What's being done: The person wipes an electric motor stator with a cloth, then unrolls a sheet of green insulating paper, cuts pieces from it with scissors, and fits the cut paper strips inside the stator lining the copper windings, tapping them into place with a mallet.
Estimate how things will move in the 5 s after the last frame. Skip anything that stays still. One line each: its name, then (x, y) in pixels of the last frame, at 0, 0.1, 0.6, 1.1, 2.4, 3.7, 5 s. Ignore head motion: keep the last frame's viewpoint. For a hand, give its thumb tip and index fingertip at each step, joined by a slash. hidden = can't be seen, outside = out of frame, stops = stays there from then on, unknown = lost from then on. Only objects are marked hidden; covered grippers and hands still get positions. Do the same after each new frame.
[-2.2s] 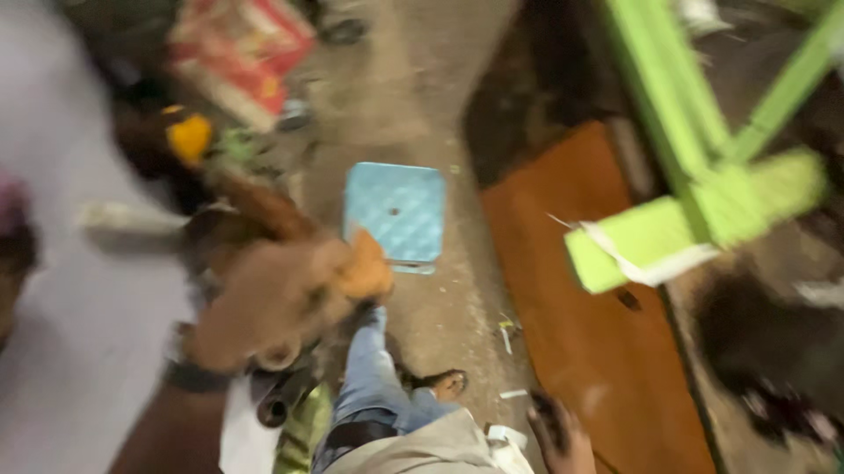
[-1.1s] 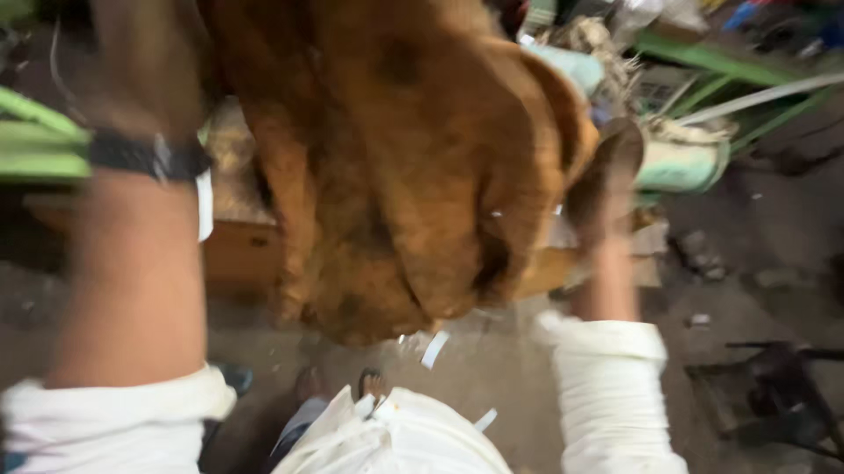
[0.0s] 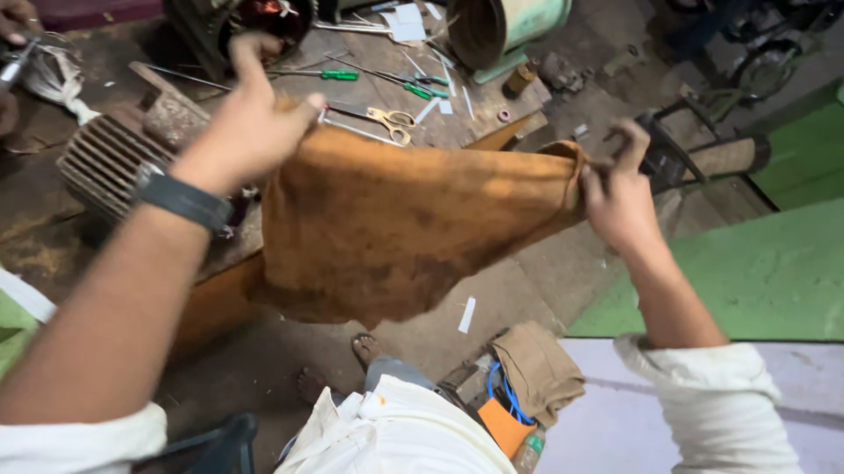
orange cloth: (402, 221) (399, 218) (474, 218) (465, 269) (489, 196) (435, 124) (361, 173)
left hand: (326, 108)/(281, 50) (347, 131)/(327, 51) (297, 123)/(324, 99) (398, 243)/(385, 208) (343, 186)/(343, 175) (425, 118)/(453, 92) (234, 94)/(204, 61)
right hand: (581, 173)/(618, 131) (597, 158)/(610, 122) (705, 242)/(699, 208) (581, 279)/(551, 260) (629, 167)/(613, 145) (460, 202)/(468, 141) (459, 36)/(396, 70)

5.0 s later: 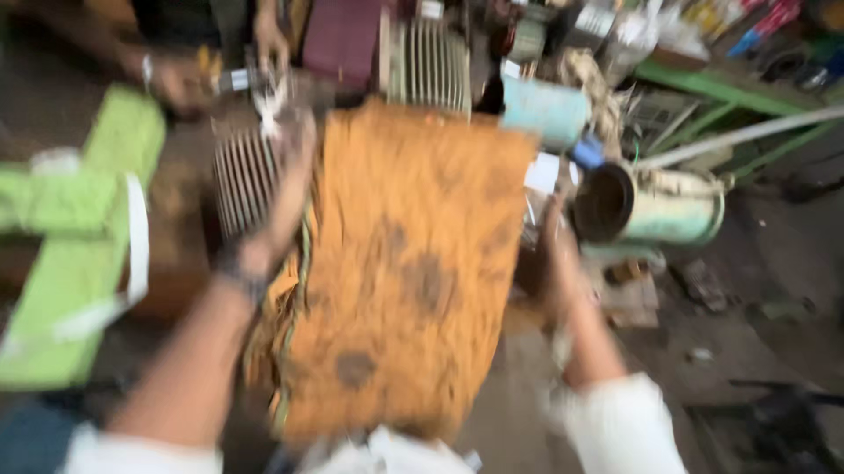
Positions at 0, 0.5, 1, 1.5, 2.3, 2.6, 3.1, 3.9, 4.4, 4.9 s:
orange cloth: (402, 270) (321, 202) (328, 228) (392, 123) (396, 197) (388, 207) (375, 199) (346, 166) (352, 180) (388, 156)
rusty finned motor stator: (253, 182) (253, 182) (253, 182) (253, 182) (253, 182) (274, 197) (290, 218) (272, 242) (271, 244) (259, 246)
red-headed mallet with metal handle: (443, 237) (443, 237) (443, 237) (437, 231) (495, 230) stops
gold-handled scissors: (471, 235) (471, 235) (471, 235) (479, 242) (501, 219) stops
left hand: (328, 163)/(335, 131) (328, 309)/(304, 238) (333, 335)/(347, 300) (410, 302)/(402, 269) (315, 209)/(303, 198) (268, 150)/(242, 131) (269, 154)/(258, 149) (225, 177)/(224, 194) (217, 177)/(223, 196) (220, 180)/(199, 204)
right hand: (559, 206)/(493, 204) (436, 377)/(445, 313) (451, 355)/(455, 345) (437, 260)/(430, 237) (401, 267)/(400, 230) (392, 304)/(393, 259) (391, 301)/(404, 258) (332, 290)/(340, 246) (341, 315)/(334, 281) (392, 317)/(395, 281)

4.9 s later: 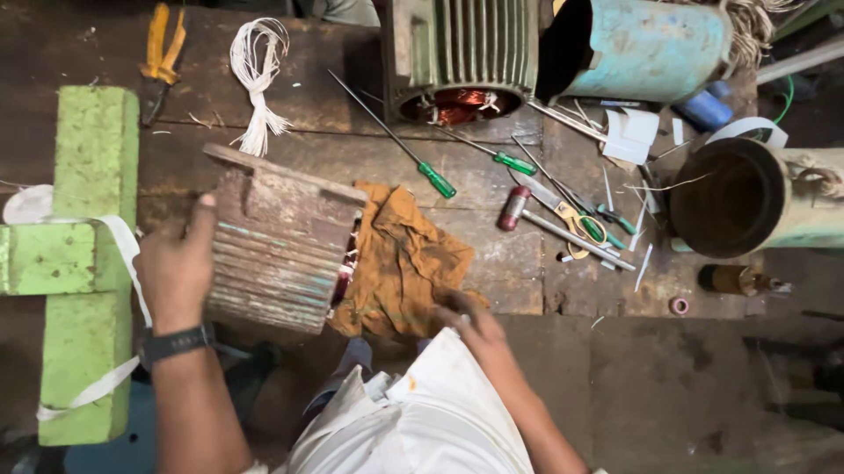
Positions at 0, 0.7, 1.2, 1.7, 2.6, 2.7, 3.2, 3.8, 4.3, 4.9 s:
rusty finned motor stator: (280, 244) (391, 280) (397, 281) (378, 250) (347, 255) stops
long green-handled screwdriver: (397, 140) (397, 140) (397, 140) (397, 140) (397, 140) (397, 140) (397, 140) (397, 140) (450, 200) (442, 195)
left hand: (213, 202)/(199, 224) (348, 252)/(336, 238) (334, 202)/(339, 193) (280, 186)/(293, 190) (335, 303)/(344, 277) (325, 307)/(345, 278) (313, 305)/(348, 276) (286, 410)/(279, 392) (306, 341)/(302, 322) (359, 318)/(364, 287)
right hand: (430, 344)/(432, 301) (468, 292)/(494, 241) (472, 254)/(436, 229) (446, 190)/(409, 188) (389, 282)/(391, 230) (405, 284)/(405, 236) (550, 244)/(556, 229) (452, 200)/(459, 179) (499, 246)/(510, 222) (480, 261)/(492, 242)

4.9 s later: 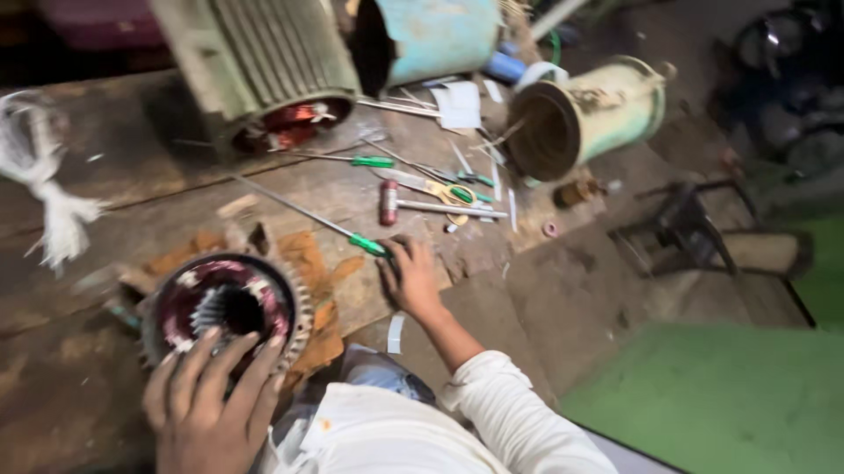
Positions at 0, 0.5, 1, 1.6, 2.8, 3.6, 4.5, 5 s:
long green-handled screwdriver: (314, 216) (326, 227) (321, 229) (326, 232) (317, 231) stops
left hand: (279, 373)/(271, 340) (301, 328)/(299, 327) (265, 345)/(231, 304) (229, 343)/(173, 317) (113, 383)/(84, 369) (78, 412)/(43, 413) (148, 395)/(118, 371) (140, 414)/(109, 393)
right hand: (382, 263)/(385, 241) (387, 274)/(389, 248) (393, 270)/(391, 244) (391, 263)/(387, 240) (402, 259)/(401, 238) (503, 280)/(549, 257) (635, 271)/(630, 246) (421, 319)/(415, 287)

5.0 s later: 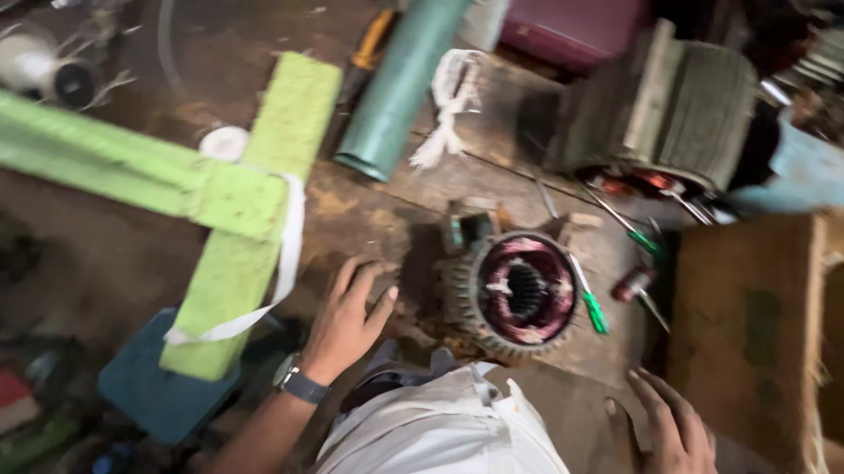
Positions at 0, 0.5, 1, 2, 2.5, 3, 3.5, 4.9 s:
long green-handled screwdriver: (575, 267) (575, 267) (575, 267) (573, 276) (759, 401) (714, 378) outside outside
left hand: (393, 292)/(388, 264) (354, 298)/(349, 284) (342, 290)/(334, 275) (410, 317)/(410, 294) (512, 344)/(533, 263) (520, 346)/(534, 242) (523, 354)/(543, 260) (512, 314)/(499, 288)
right hand: (611, 401)/(633, 375) (602, 375)/(614, 357) (595, 377)/(604, 360) (593, 330)/(615, 313) outside outside outside outside

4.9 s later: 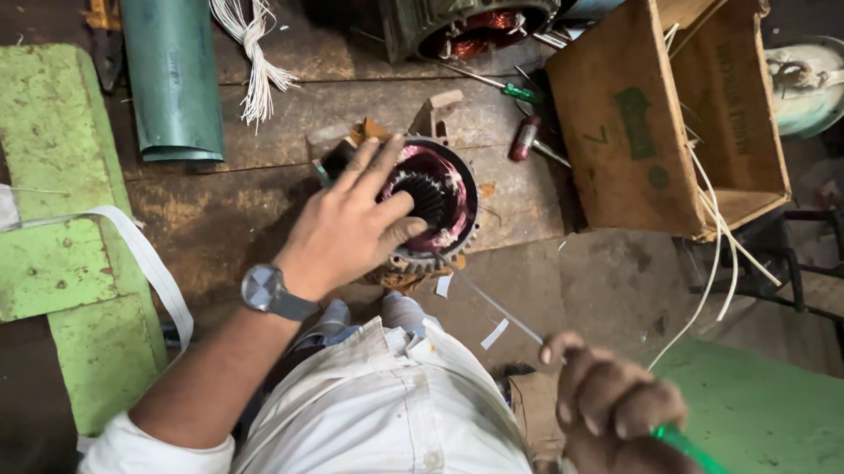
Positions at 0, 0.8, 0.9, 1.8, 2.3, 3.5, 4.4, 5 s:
long green-handled screwdriver: (567, 362) (514, 243) (488, 165) (561, 327) (557, 317) (521, 244) (538, 129) (670, 49)
left hand: (424, 229)/(401, 210) (397, 230)/(396, 224) (396, 235)/(394, 228) (414, 243)/(409, 230) (411, 240)/(408, 230) (428, 228)/(410, 228) (417, 218)/(394, 217) (397, 191)/(362, 149)
right hand: (684, 454)/(618, 431) (525, 174)/(519, 210) (486, 68)/(476, 124) (696, 407)/(603, 387) (723, 414)/(613, 392) (563, 187)/(534, 226) (615, 38)/(575, 109) outside/(747, 14)

